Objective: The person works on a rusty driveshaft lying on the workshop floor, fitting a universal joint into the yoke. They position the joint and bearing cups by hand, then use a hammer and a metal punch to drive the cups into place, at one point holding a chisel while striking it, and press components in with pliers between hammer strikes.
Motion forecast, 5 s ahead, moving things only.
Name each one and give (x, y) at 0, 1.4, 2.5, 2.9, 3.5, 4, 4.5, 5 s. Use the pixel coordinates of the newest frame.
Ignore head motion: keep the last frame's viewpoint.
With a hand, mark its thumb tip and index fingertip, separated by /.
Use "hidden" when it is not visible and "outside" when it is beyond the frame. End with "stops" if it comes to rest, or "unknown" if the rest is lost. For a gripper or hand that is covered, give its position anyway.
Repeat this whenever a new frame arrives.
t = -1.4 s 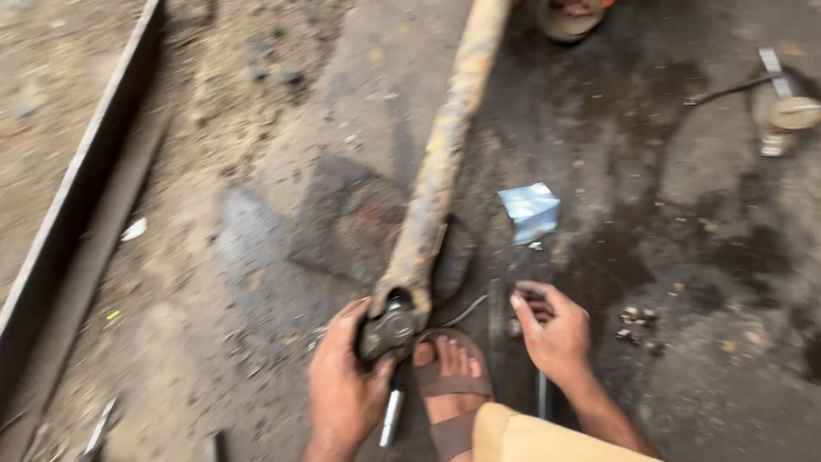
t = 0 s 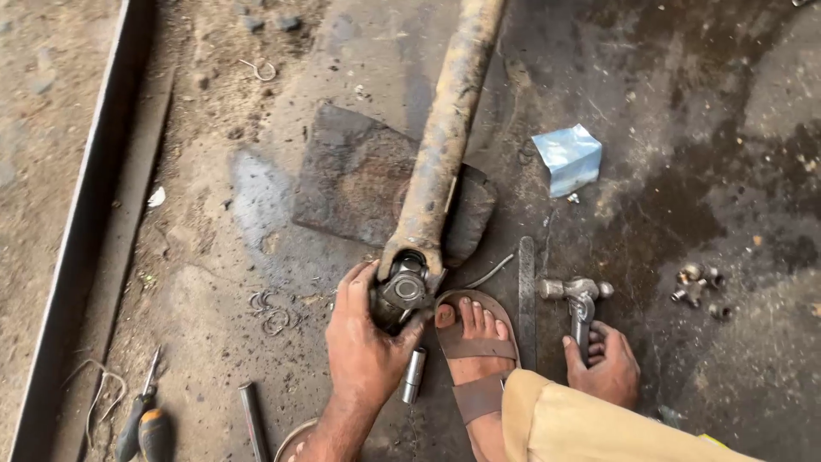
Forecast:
rusty driveshaft with universal joint: (450, 115) (469, 102) (508, 91) (522, 53) (435, 164) (470, 85) (496, 33) (487, 68)
light blue plastic packet: (567, 159) (625, 144) (673, 162) stops
small metal snap ring: hidden hidden hidden hidden hidden hidden (555, 177) (548, 202)
left hand: (422, 312)/(377, 261) (420, 313)/(385, 266) (428, 322)/(383, 269) (388, 314)/(322, 263) (314, 342)/(266, 320) (401, 294)/(333, 249) (445, 253)/(382, 232) (454, 245)/(392, 221)
right hand: (566, 339)/(592, 326) (595, 182)/(618, 153) (521, 165)/(530, 164) (555, 223)/(558, 225) unknown

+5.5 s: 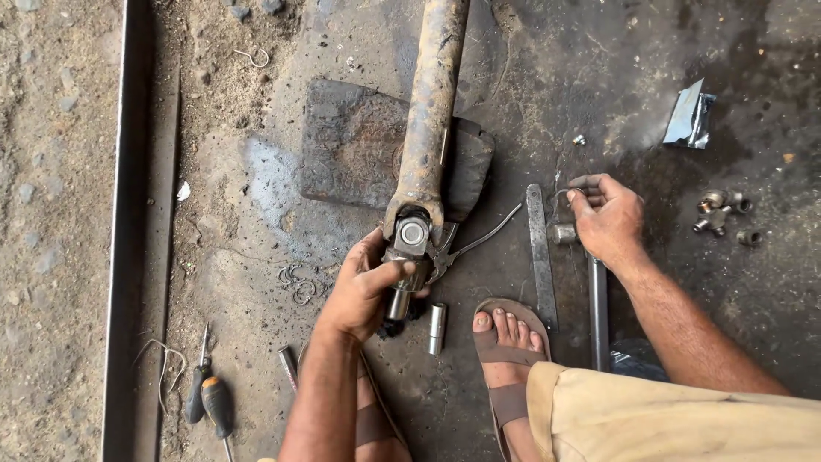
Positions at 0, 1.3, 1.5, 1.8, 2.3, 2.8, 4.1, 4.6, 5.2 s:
rusty driveshaft with universal joint: (435, 83) (418, 117) (422, 115) (425, 119) (418, 121) (417, 129) (450, 113) (420, 115) (415, 91)
small metal snap ring: (562, 196) (561, 203) (562, 203) (563, 204) (566, 203) (567, 204) (576, 207) (597, 203) (599, 195)
left hand: (412, 259)/(411, 225) (428, 246)/(418, 230) (419, 263)/(411, 234) (416, 264)/(411, 233) (422, 236)/(422, 238) (422, 236)/(422, 235) (414, 242)/(414, 243) (406, 241)/(413, 243) (413, 272)/(410, 228)
right hand: (573, 197)/(573, 190) (572, 203)/(575, 197) (573, 203)/(575, 198) (574, 204)/(576, 199) (577, 202)/(581, 195) (577, 203)/(581, 196) (588, 208)/(590, 202) (582, 198)/(591, 195) (603, 195)/(598, 187)

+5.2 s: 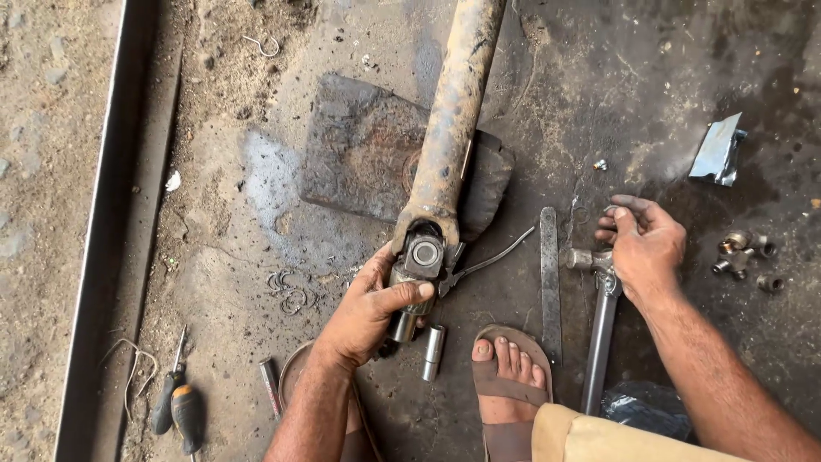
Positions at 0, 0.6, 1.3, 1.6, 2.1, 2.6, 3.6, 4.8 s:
rusty driveshaft with universal joint: (458, 96) (456, 90) (449, 95) (447, 102) (440, 106) (435, 100) (443, 98) (352, 117)
ball-peen hammer: (605, 308) (605, 308) (605, 308) (621, 297) (505, 287) (492, 263) (494, 273) (418, 320)
small metal snap ring: (612, 212) hidden hidden hidden hidden (620, 192) hidden hidden
left hand: (427, 287)/(421, 237) (446, 282)/(384, 237) (434, 288)/(406, 243) (431, 286)/(404, 232) (418, 281)/(399, 223) (417, 278)/(397, 221) (421, 283)/(388, 227) (407, 296)/(376, 241)
right hand: (617, 212)/(613, 203) (606, 214)/(606, 205) (613, 282)/(655, 273) (608, 318)/(628, 307) (503, 295)/(503, 272) (493, 278)/(502, 255) (504, 284)/(517, 261) (561, 282)/(555, 303)

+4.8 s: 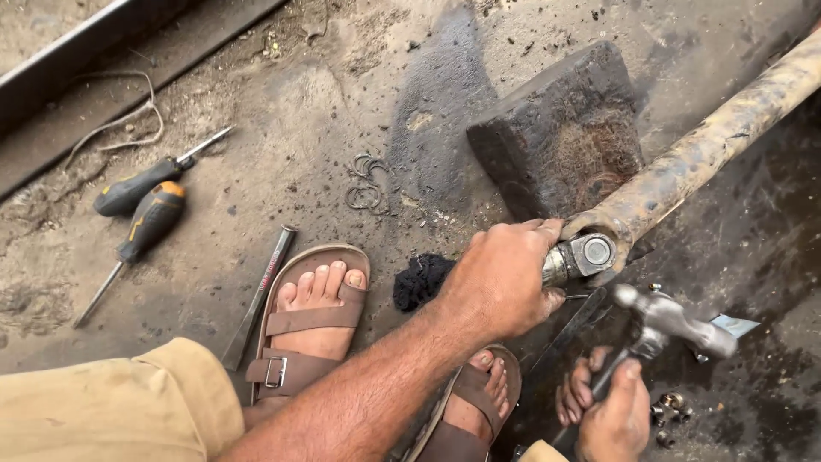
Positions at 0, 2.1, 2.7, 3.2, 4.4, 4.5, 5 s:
rusty driveshaft with universal joint: (712, 144) (740, 116) (732, 167) (763, 156) (799, 144) (813, 143) (788, 155)
ball-peen hammer: (644, 346) (566, 407) (558, 422) stops
left hand: (560, 303)/(558, 235) (558, 292)/(562, 216) (549, 306)/(551, 219) (538, 318)/(548, 218) (570, 315)/(555, 301) (556, 291)/(542, 282) (578, 304)/(563, 290)
right hand: (637, 361)/(592, 368) (572, 394)/(589, 393) (615, 324)/(634, 316) (613, 358)/(612, 339) (595, 349)/(612, 338) (612, 346)/(629, 333) (700, 347)/(724, 314)

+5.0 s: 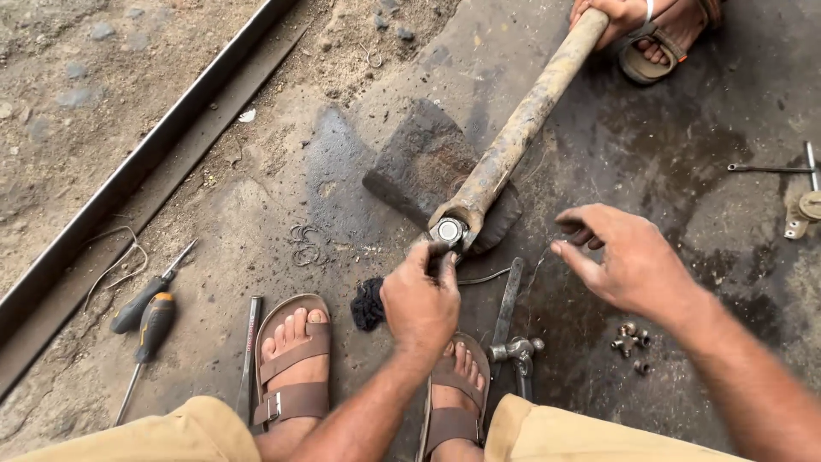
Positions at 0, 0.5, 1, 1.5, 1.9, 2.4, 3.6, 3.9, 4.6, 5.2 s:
rusty driveshaft with universal joint: (523, 126) (527, 124) (511, 114) (546, 135) (546, 135) (546, 135) (546, 135) (526, 134) (548, 134) (479, 67)
left hand: (450, 253)/(440, 250) (463, 263)/(455, 259) (456, 246)/(450, 247) (417, 240)/(402, 220) (553, 231)/(532, 225) (657, 191)/(650, 151) (454, 145)/(460, 77) (552, 155)/(511, 133) (551, 158)/(523, 139) (514, 91)/(470, 82)
right hand: (557, 257)/(561, 231) (524, 321)/(529, 304) (493, 318)/(494, 300) (609, 275)/(614, 244) (644, 222)/(635, 185) (699, 183)/(678, 186) (527, 231)/(515, 232) (444, 290)/(430, 294) (479, 286)/(428, 267) (542, 283)/(512, 274)

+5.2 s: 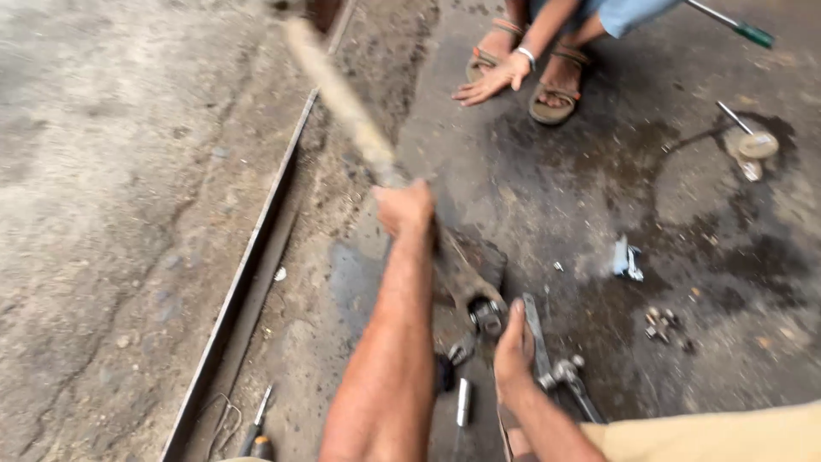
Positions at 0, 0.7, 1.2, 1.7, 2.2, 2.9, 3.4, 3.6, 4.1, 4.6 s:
rusty driveshaft with universal joint: (391, 180) (293, 222) (333, 199) (397, 264) (534, 294) (541, 297) (548, 300) (550, 301) (514, 322) (491, 246)
left hand: (421, 183)/(391, 191) (354, 207)/(321, 224) (353, 229)/(319, 213) (390, 290)/(403, 261) (542, 306)/(543, 282) (540, 292)/(543, 279) (521, 179)/(522, 157) (404, 158)/(408, 131) (368, 285)/(383, 233) (430, 192)/(416, 146)
right hand: (524, 305)/(507, 307) (494, 244)/(489, 274) (425, 342)/(420, 356) (471, 286)/(475, 216) (550, 332)/(576, 280) (558, 323)/(582, 283) (564, 318)/(580, 277) (571, 321)/(588, 284) (583, 250)/(597, 230) (430, 182)/(421, 178)

